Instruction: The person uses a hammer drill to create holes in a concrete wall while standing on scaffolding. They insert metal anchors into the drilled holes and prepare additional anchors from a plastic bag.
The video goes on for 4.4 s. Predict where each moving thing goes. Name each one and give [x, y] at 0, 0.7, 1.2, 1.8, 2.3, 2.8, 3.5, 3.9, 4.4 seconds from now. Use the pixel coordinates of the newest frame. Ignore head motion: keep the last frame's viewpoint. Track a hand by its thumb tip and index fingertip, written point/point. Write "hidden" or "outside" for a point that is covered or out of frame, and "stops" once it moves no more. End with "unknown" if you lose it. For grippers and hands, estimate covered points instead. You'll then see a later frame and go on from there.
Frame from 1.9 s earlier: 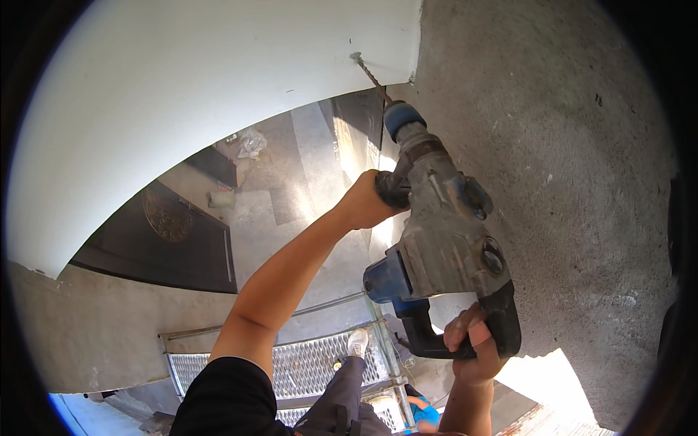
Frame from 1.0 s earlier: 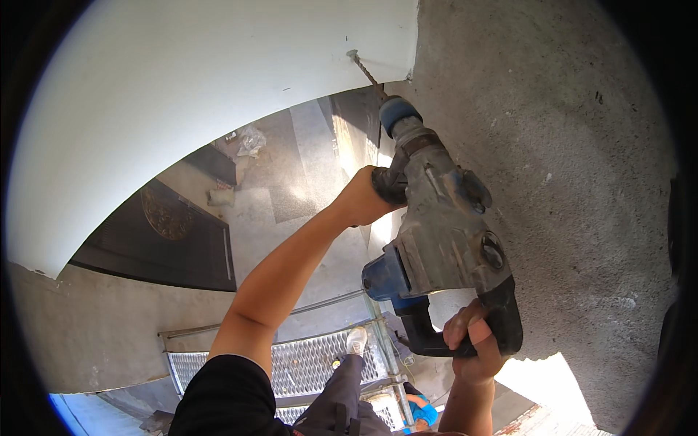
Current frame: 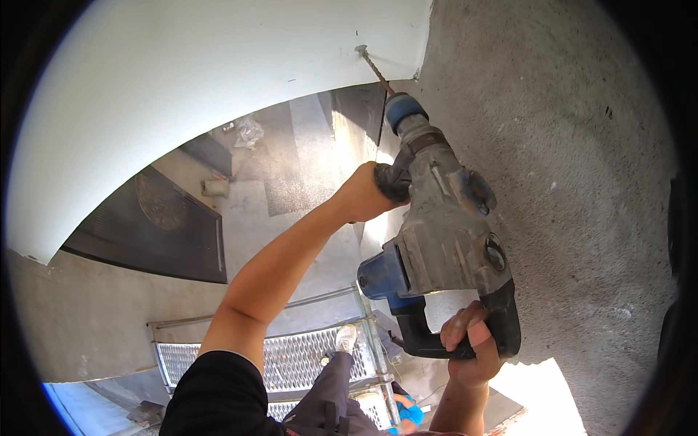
gray and blue hammer drill: [443, 227] [456, 226] [456, 226] [456, 224] [454, 222] [455, 220] [454, 218] [453, 218] [460, 231]
left hand: [408, 204]/[396, 193] [418, 200]/[402, 198] [419, 198]/[401, 198] [417, 196]/[400, 198] [417, 194]/[401, 194] [416, 194]/[401, 194] [417, 192]/[401, 191] [416, 192]/[401, 190] [419, 201]/[401, 200]
right hand: [479, 324]/[470, 330] [492, 321]/[482, 327] [494, 323]/[485, 331] [490, 323]/[481, 334] [490, 321]/[482, 333] [487, 320]/[479, 332] [489, 316]/[482, 331] [488, 315]/[479, 327] [498, 325]/[491, 328]

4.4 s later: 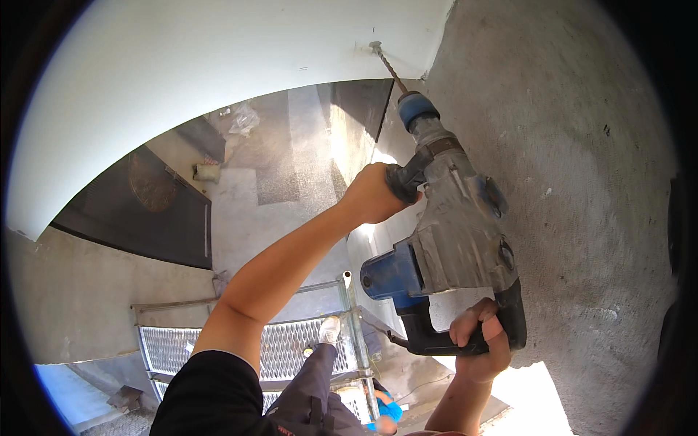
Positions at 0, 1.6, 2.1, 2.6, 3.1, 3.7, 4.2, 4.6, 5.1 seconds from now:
gray and blue hammer drill: [457, 228] [452, 248] [438, 216] [441, 211] [440, 211] [440, 209] [437, 205] [443, 221] [456, 307]
left hand: [419, 196]/[400, 194] [418, 214]/[403, 209] [408, 190]/[400, 181] [409, 188]/[401, 179] [411, 187]/[403, 177] [408, 185]/[399, 178] [407, 183]/[397, 177] [409, 195]/[395, 190] [423, 266]/[409, 259]
right hand: [492, 318]/[484, 321] [476, 342]/[468, 337] [467, 305]/[460, 309] [468, 301]/[464, 302] [468, 301]/[465, 300] [468, 297]/[464, 298] [466, 293]/[463, 297] [477, 313]/[471, 322] [469, 397]/[460, 390]

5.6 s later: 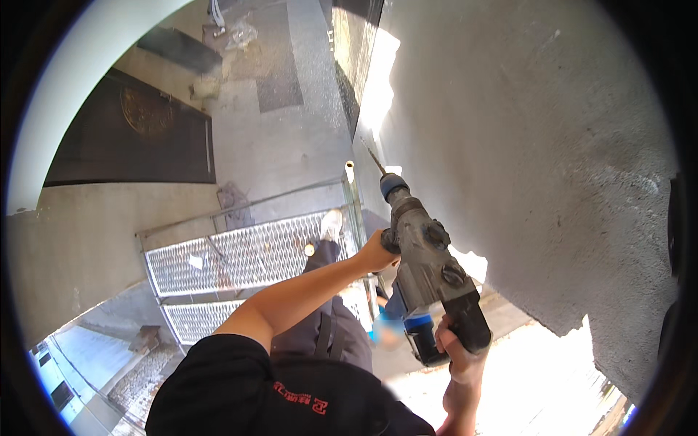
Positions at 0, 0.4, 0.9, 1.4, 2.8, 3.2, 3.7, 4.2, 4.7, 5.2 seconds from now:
gray and blue hammer drill: [423, 257] [412, 307] [403, 326] [402, 331] [357, 325] [345, 319] [359, 337] [368, 340] [367, 344] [364, 344]
left hand: [403, 255]/[404, 252] [291, 276]/[285, 273] [292, 325]/[303, 334] [289, 339]/[291, 338] [231, 330]/[229, 331] [247, 352]/[247, 351] [245, 343]/[247, 340] outside outside [240, 358]/[239, 355]
right hand: [444, 332]/[443, 322] [420, 344]/[420, 338] [413, 355]/[412, 353] [416, 357]/[417, 358] [369, 352]/[369, 350] [358, 344]/[361, 342] [369, 354]/[373, 355] [380, 357]/[382, 354] stops

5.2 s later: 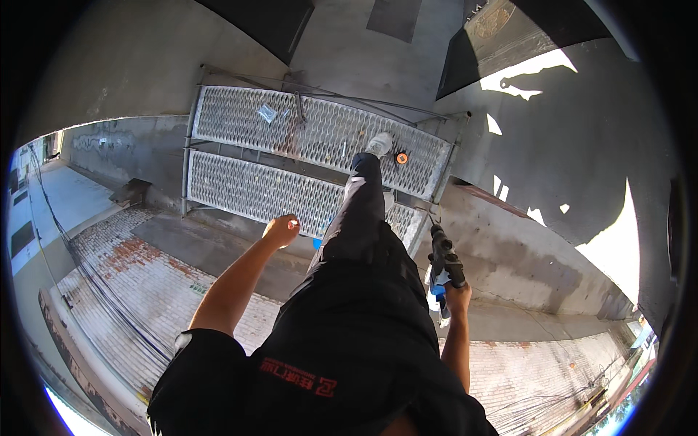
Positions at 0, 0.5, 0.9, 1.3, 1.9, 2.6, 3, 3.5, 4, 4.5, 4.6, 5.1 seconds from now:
gray and blue hammer drill: [443, 264] [433, 257] [415, 224] [371, 178] [332, 128] [294, 146] [254, 169] [212, 96] [164, 62] [140, 58] [141, 59] [150, 63]
left hand: [300, 227]/[298, 224] [283, 261]/[280, 258] [249, 254]/[250, 256] [221, 233]/[223, 235] [221, 229]/[224, 231] [172, 236]/[173, 239] [161, 210]/[164, 211] [176, 132]/[181, 133] [159, 77]/[173, 78] [128, 66]/[139, 67] [132, 65]/[142, 68] [140, 73]/[143, 74]
right hand: [449, 284]/[450, 283] [441, 275]/[443, 271] [428, 247]/[431, 243] [389, 197]/[392, 193] [335, 138]/[345, 135] [295, 157]/[304, 153] [256, 176]/[265, 172] [205, 116]/[214, 112] [141, 80]/[147, 76] [124, 83]/[139, 64] [121, 85]/[135, 62] [150, 85]/[160, 74]

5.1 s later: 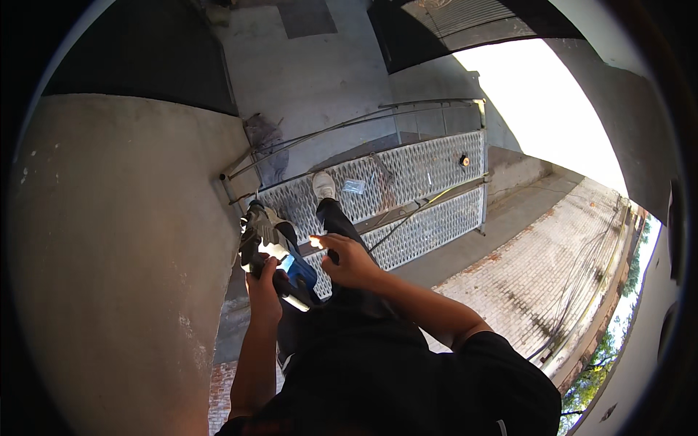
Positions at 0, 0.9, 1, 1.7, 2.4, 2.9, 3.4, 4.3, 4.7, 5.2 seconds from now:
gray and blue hammer drill: [265, 237] [260, 282] [242, 309] [158, 337] [163, 333] [158, 331] [146, 339] [150, 334] [161, 328] [162, 325]
left hand: [271, 261]/[268, 258] [310, 379]/[307, 364] [298, 396]/[297, 380] [224, 420]/[224, 406] [229, 416]/[228, 403] [222, 421]/[223, 405] [214, 431]/[214, 416] [215, 423]/[215, 410] [234, 409]/[236, 412] [248, 404]/[239, 410]
right hand: [324, 265]/[314, 240] [261, 244]/[254, 232] [239, 264]/[232, 253] [146, 272]/[140, 261] [148, 272]/[144, 261] [144, 273]/[140, 261] [130, 283]/[125, 271] [132, 272]/[127, 261] [139, 268]/[133, 253] [141, 266]/[133, 251]

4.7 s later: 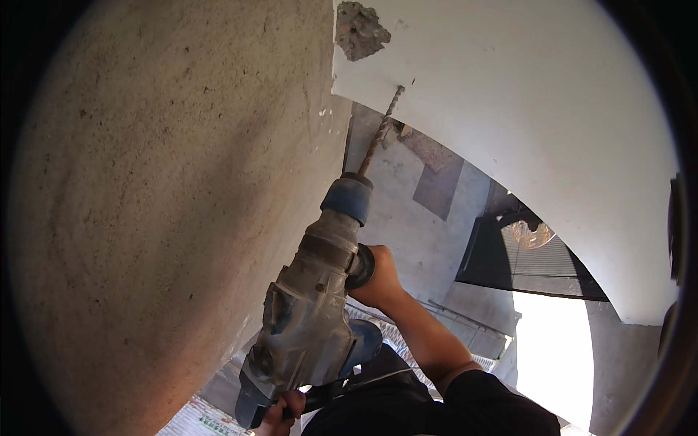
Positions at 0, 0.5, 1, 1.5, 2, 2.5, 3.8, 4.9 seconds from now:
gray and blue hammer drill: [309, 318] [310, 318] [304, 316] [303, 316] [306, 315] [314, 314] [322, 303] [316, 302]
left hand: [285, 410]/[278, 412] [297, 414]/[282, 413] [292, 419]/[274, 413] [288, 418]/[271, 410] [287, 419]/[269, 408] [290, 410]/[278, 410] [287, 387]/[285, 397] [291, 395]/[283, 400]
right hand: [335, 276]/[341, 266] [337, 277]/[342, 266] [334, 274]/[340, 266] [334, 273]/[339, 265] [336, 274]/[343, 266] [344, 276]/[350, 268] [351, 268]/[356, 259] [349, 268]/[355, 258]

